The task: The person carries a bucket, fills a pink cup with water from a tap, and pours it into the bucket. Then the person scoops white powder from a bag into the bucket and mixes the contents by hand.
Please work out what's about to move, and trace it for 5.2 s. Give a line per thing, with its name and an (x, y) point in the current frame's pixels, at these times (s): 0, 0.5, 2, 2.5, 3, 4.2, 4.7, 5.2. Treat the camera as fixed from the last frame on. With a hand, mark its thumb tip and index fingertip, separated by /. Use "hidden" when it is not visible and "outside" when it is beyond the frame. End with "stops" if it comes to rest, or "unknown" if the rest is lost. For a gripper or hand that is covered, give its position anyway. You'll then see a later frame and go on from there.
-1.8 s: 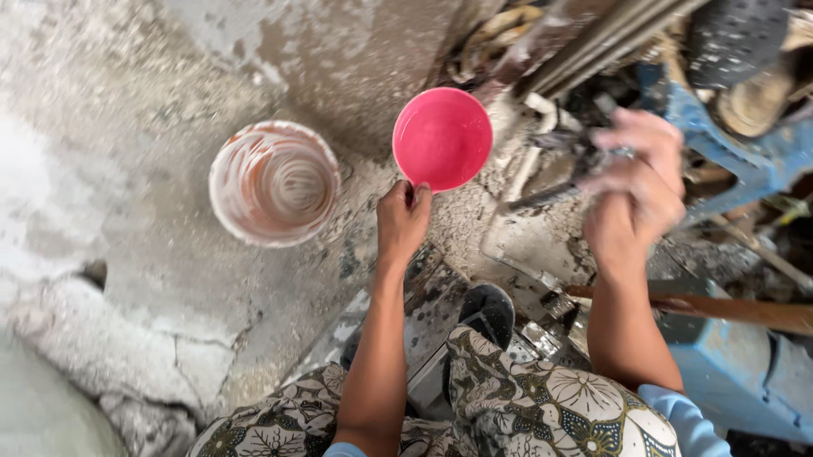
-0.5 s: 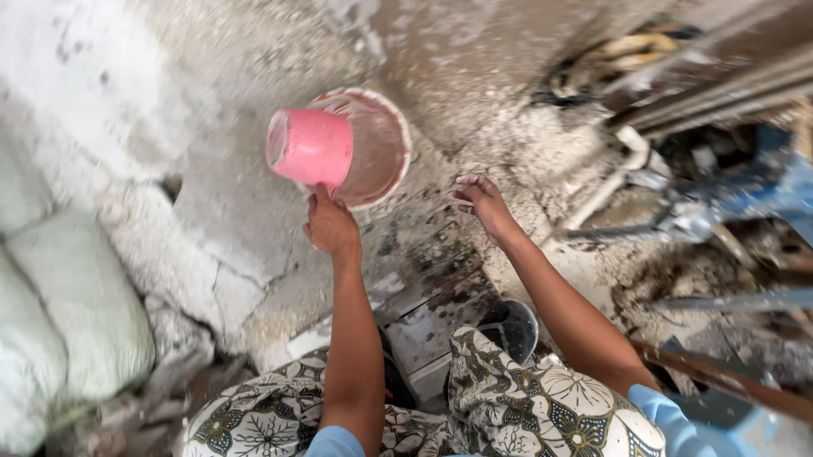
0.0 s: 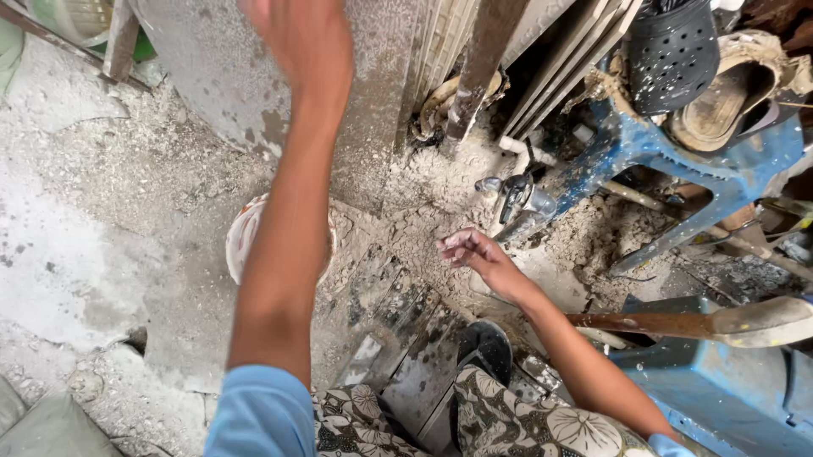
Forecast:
orange plaster-stained bucket: (273, 244) (273, 244) outside hidden hidden hidden hidden outside
right hand: (458, 251)/(447, 244) (428, 233)/(425, 234) (210, 351)/(233, 347) outside outside outside outside outside

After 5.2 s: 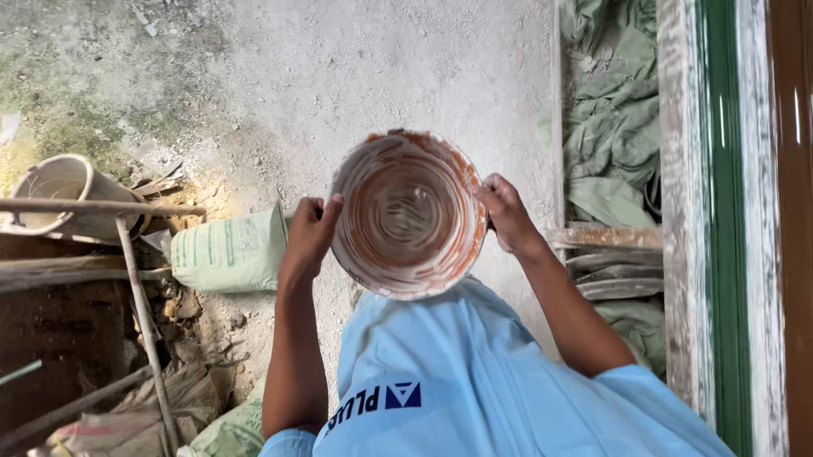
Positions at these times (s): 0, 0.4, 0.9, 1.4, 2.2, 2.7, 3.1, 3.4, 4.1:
orange plaster-stained bucket: (408, 213) (368, 52) outside outside outside outside outside stops
left hand: (338, 200)/(329, 216) (305, 23)/(297, 45) outside outside outside outside outside outside outside
right hand: (474, 190)/(480, 198) (432, 39)/(436, 47) outside outside outside outside/(483, 2) outside outside outside

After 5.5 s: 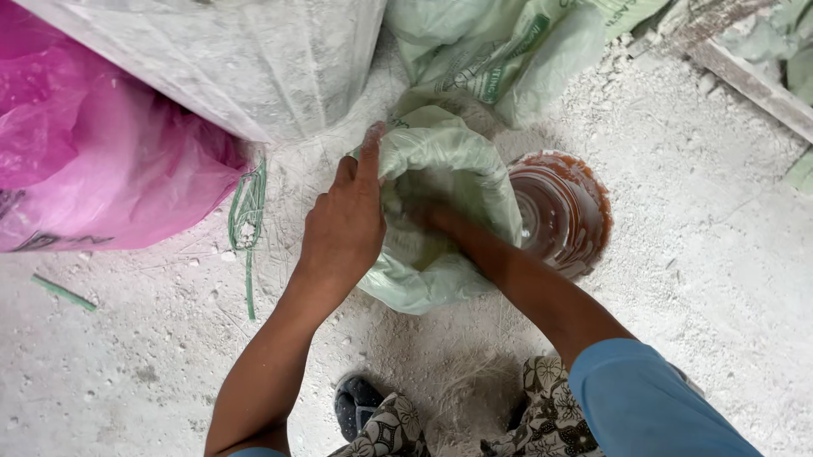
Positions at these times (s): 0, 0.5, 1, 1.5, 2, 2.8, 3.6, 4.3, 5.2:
light green bag of powder: (434, 209) (443, 213) (432, 213) (421, 213) (429, 214) (387, 198) (393, 198) (409, 216) (428, 222)
left hand: (370, 198)/(370, 122) (393, 172)/(379, 132) (411, 155)/(393, 113) (399, 145)/(378, 115) (401, 246)/(324, 203) (343, 244)/(347, 213) (305, 236)/(329, 235) (352, 215)/(348, 211) (367, 221)/(335, 187)
right hand: (392, 209)/(390, 197) (381, 244)/(376, 236) (400, 228)/(394, 208) (530, 227)/(532, 209) (542, 190)/(531, 175) (403, 103)/(408, 72) (461, 112)/(468, 117) (377, 172)/(393, 172) (362, 251)/(367, 235)

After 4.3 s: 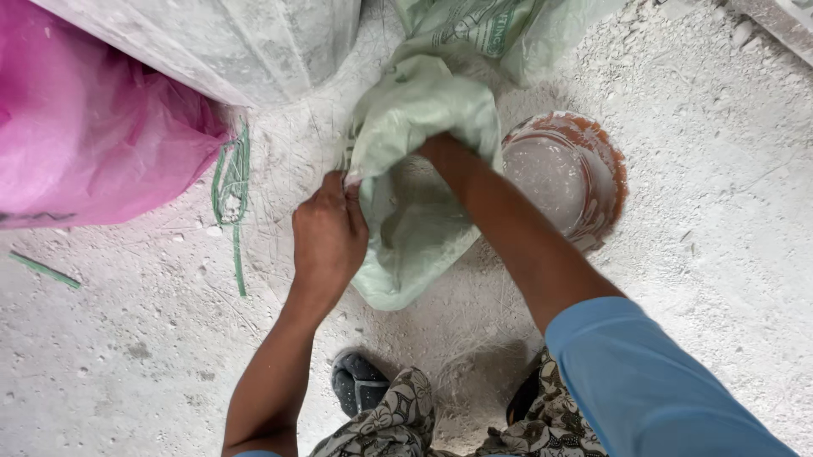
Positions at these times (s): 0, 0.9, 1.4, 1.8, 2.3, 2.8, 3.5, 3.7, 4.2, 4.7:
light green bag of powder: (419, 184) (444, 191) (463, 194) (449, 194) (423, 190) (392, 178) (420, 185) (431, 185) (458, 191) (448, 196)
left hand: (354, 184)/(349, 180) (371, 191)/(333, 150) (404, 203)/(376, 167) (376, 203)/(328, 160) (358, 225)/(324, 170) (348, 220)/(312, 166) (361, 220)/(328, 164) (360, 219)/(324, 165) (380, 206)/(360, 164) (364, 204)/(338, 157)
right hand: (382, 135)/(399, 136) (366, 224)/(371, 206) (535, 176)/(531, 160) (565, 166)/(561, 154) (387, 187)/(394, 151) (367, 169)/(370, 142) (365, 221)/(360, 190) (362, 213)/(355, 179) (540, 170)/(529, 153) (559, 169)/(549, 157)

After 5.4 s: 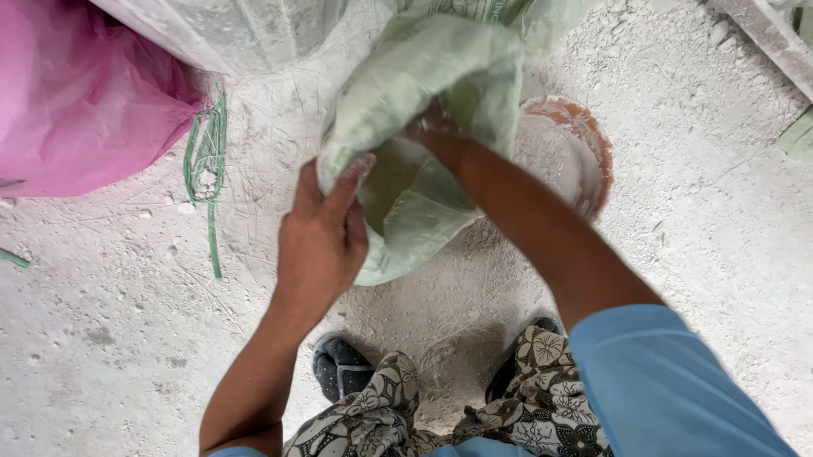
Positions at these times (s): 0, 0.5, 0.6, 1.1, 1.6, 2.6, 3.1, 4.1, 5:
light green bag of powder: (417, 147) (415, 152) (418, 156) (429, 161) (429, 160) (420, 163) (413, 164) (431, 164) (446, 173)
left hand: (348, 209)/(367, 159) (340, 193)/(361, 148) (339, 193)/(357, 149) (357, 184)/(353, 141) (386, 178)/(374, 134) (334, 169)/(333, 118) (334, 177)/(339, 126) (392, 192)/(380, 143) (374, 202)/(373, 139)
right hand: (364, 117)/(360, 102) (340, 186)/(327, 163) (351, 195)/(335, 171) (443, 182)/(427, 147) (538, 165)/(533, 136) (352, 203)/(352, 188) (342, 183)/(345, 165) (525, 169)/(522, 160) (397, 185)/(388, 180)

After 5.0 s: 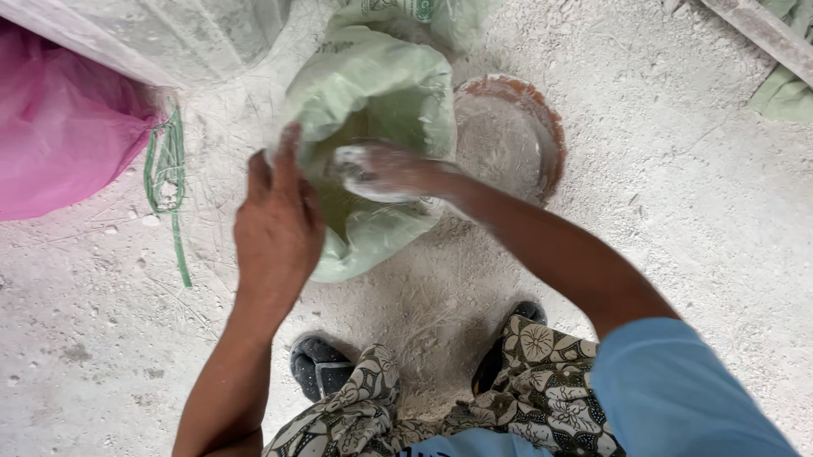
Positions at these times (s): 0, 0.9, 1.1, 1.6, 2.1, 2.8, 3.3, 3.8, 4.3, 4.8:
light green bag of powder: (368, 152) (363, 151) (357, 154) (355, 153) (356, 154) (353, 136) (374, 150) (375, 155) (367, 151) (345, 159)
left hand: (300, 188)/(287, 125) (288, 185)/(270, 128) (294, 182)/(267, 127) (306, 180)/(273, 122) (312, 180)/(276, 127) (262, 193)/(239, 117) (319, 203)/(298, 135) (316, 188)/(292, 128) (410, 228)/(420, 192) (441, 268)/(455, 239)
right hand: (339, 175)/(335, 172) (396, 180)/(336, 151) (513, 158)/(463, 137) (510, 144)/(512, 145) (468, 139)/(482, 136) (351, 152)/(351, 145) (312, 186)/(312, 166) (382, 136)/(347, 152) (514, 124)/(502, 127) (483, 181)/(476, 164)

